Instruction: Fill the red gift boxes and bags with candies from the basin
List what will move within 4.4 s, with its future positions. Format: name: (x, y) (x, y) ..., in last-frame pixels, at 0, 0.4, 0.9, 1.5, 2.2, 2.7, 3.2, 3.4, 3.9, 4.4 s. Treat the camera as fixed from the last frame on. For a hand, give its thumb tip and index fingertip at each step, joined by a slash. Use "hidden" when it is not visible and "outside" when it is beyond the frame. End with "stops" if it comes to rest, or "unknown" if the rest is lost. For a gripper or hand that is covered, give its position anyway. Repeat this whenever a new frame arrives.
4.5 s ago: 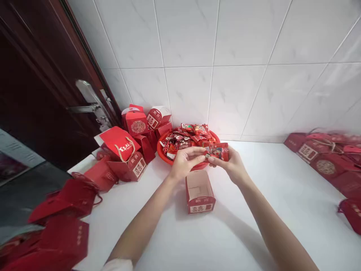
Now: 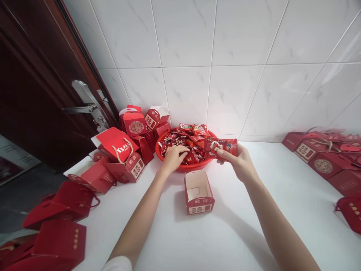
bunch of red candy packets: (221, 148) (220, 149) (218, 150) (218, 148) (218, 152) (217, 154) (206, 174) (207, 173) (208, 177) (209, 178)
small dark wrapped candy: hidden (186, 141) (191, 144) (193, 145) (194, 148) (194, 180) (184, 190) (188, 191) (201, 201) (201, 201)
left hand: (186, 152)/(190, 152) (183, 141)/(183, 141) (193, 148)/(188, 137) (196, 150)/(191, 138) (197, 151)/(193, 144) (192, 179)/(199, 166) (186, 190)/(194, 182) (191, 191)/(195, 178) (201, 205)/(198, 175) (203, 207)/(196, 175)
right hand: (217, 150)/(220, 149) (215, 150)/(217, 149) (212, 152)/(214, 151) (215, 150)/(213, 149) (214, 151)/(209, 148) (215, 154)/(207, 149) (200, 176)/(200, 171) (202, 177)/(204, 169) (204, 183)/(210, 177) (201, 177)/(209, 174)

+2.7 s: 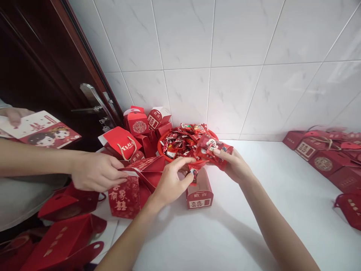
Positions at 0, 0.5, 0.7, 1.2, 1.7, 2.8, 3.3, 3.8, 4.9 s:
small red gift box with double-happiness label: (199, 190) (199, 190) (199, 190) (202, 192) (202, 191) (204, 194) (205, 194) (205, 191) (208, 190)
bunch of red candy packets: (214, 150) (204, 169) (206, 168) (207, 172) (208, 172) (202, 187) (203, 187) (204, 189) hidden
small dark wrapped candy: (193, 174) (184, 184) (188, 185) (200, 194) (200, 194) hidden hidden hidden hidden
left hand: (192, 174)/(198, 162) (186, 184)/(194, 177) (191, 185)/(195, 174) (200, 198)/(197, 171) (202, 201)/(196, 171) (203, 207)/(193, 163) (204, 205)/(195, 165) (205, 200)/(198, 168) (209, 194)/(214, 174)
right hand: (212, 149)/(205, 145) (198, 169)/(199, 166) (201, 171)/(203, 164) (203, 178)/(209, 172) (200, 171)/(207, 169) (211, 180)/(202, 178) (213, 180)/(206, 185) (212, 190)/(200, 195) (208, 191)/(200, 175)

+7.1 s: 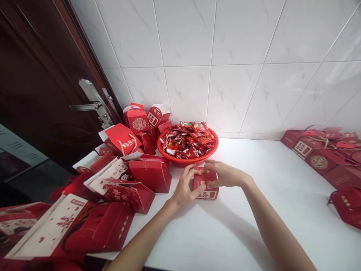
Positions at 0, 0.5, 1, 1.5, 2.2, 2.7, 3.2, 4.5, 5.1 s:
small red gift box with double-happiness label: (206, 184) (213, 179) (292, 172) (320, 177) stops
plain red gift box with handle slot: (151, 172) (151, 172) (151, 172) (151, 172) (151, 172) (160, 176) (178, 170) (204, 188) (204, 187)
left hand: (204, 185)/(202, 176) (203, 183)/(201, 171) (202, 183)/(204, 178) (202, 183)/(203, 179) (200, 182)/(203, 180) (206, 188)/(210, 180) (194, 199)/(198, 201) (188, 172)/(187, 169) (193, 173)/(196, 170)
right hand: (207, 185)/(203, 178) (217, 183)/(214, 171) (289, 163)/(292, 158) (263, 152)/(265, 146) (199, 163)/(192, 156) (171, 178)/(164, 171) (195, 162)/(188, 165) (203, 168)/(207, 172) (203, 158)/(210, 169)

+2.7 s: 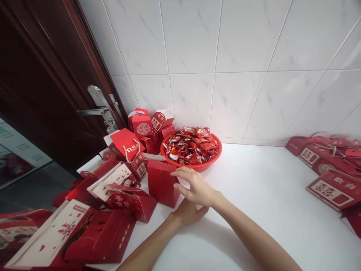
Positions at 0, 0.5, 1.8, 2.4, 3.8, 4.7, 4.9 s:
plain red gift box with handle slot: (164, 183) (183, 178) (208, 196) (208, 196) (206, 188) stops
left hand: (211, 196)/(215, 188) (198, 208)/(203, 211) (192, 180)/(191, 177) (197, 180)/(200, 178) (194, 159)/(198, 151) (193, 150)/(190, 141) (193, 152)/(191, 142)
right hand: (175, 185)/(168, 178) (200, 169)/(193, 173) (208, 176)/(212, 180) (208, 165)/(215, 177) (209, 158)/(206, 158) (210, 151)/(212, 151) (211, 151)/(215, 149)

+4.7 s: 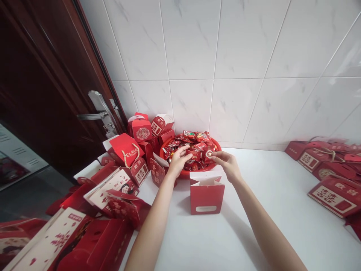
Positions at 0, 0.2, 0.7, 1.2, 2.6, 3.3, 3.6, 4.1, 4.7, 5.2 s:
bunch of red candy packets: (209, 154) (210, 154) (205, 151) (203, 153) (205, 150) (199, 151) (201, 150) (202, 150) (207, 149) (209, 150)
left hand: (193, 155)/(190, 146) (193, 157)/(191, 146) (192, 158)/(194, 153) (192, 155)/(191, 150) (194, 154)/(191, 153) (195, 153)/(191, 148) (196, 154)/(192, 147) (197, 154)/(193, 147) (188, 154)/(190, 149) (192, 162)/(198, 154)
right hand: (211, 156)/(212, 156) (211, 156)/(215, 154) (206, 153)/(208, 151) (201, 156)/(205, 152) (206, 149)/(208, 148) (199, 156)/(201, 150) (199, 155)/(202, 148) (197, 156)/(198, 151) (205, 150)/(204, 147) (206, 148)/(206, 145)

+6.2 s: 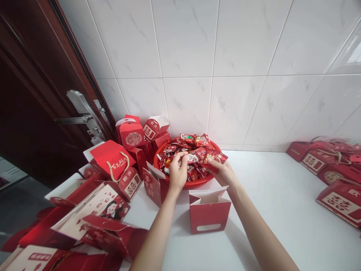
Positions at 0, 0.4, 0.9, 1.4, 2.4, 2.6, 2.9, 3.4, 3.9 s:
left hand: (188, 155)/(188, 154) (187, 155)/(187, 153) (196, 159)/(193, 155) (196, 160)/(196, 157) (189, 169)/(193, 161) (190, 171)/(193, 161) (189, 174)/(194, 163) (186, 172)/(193, 160) (189, 160)/(191, 155)

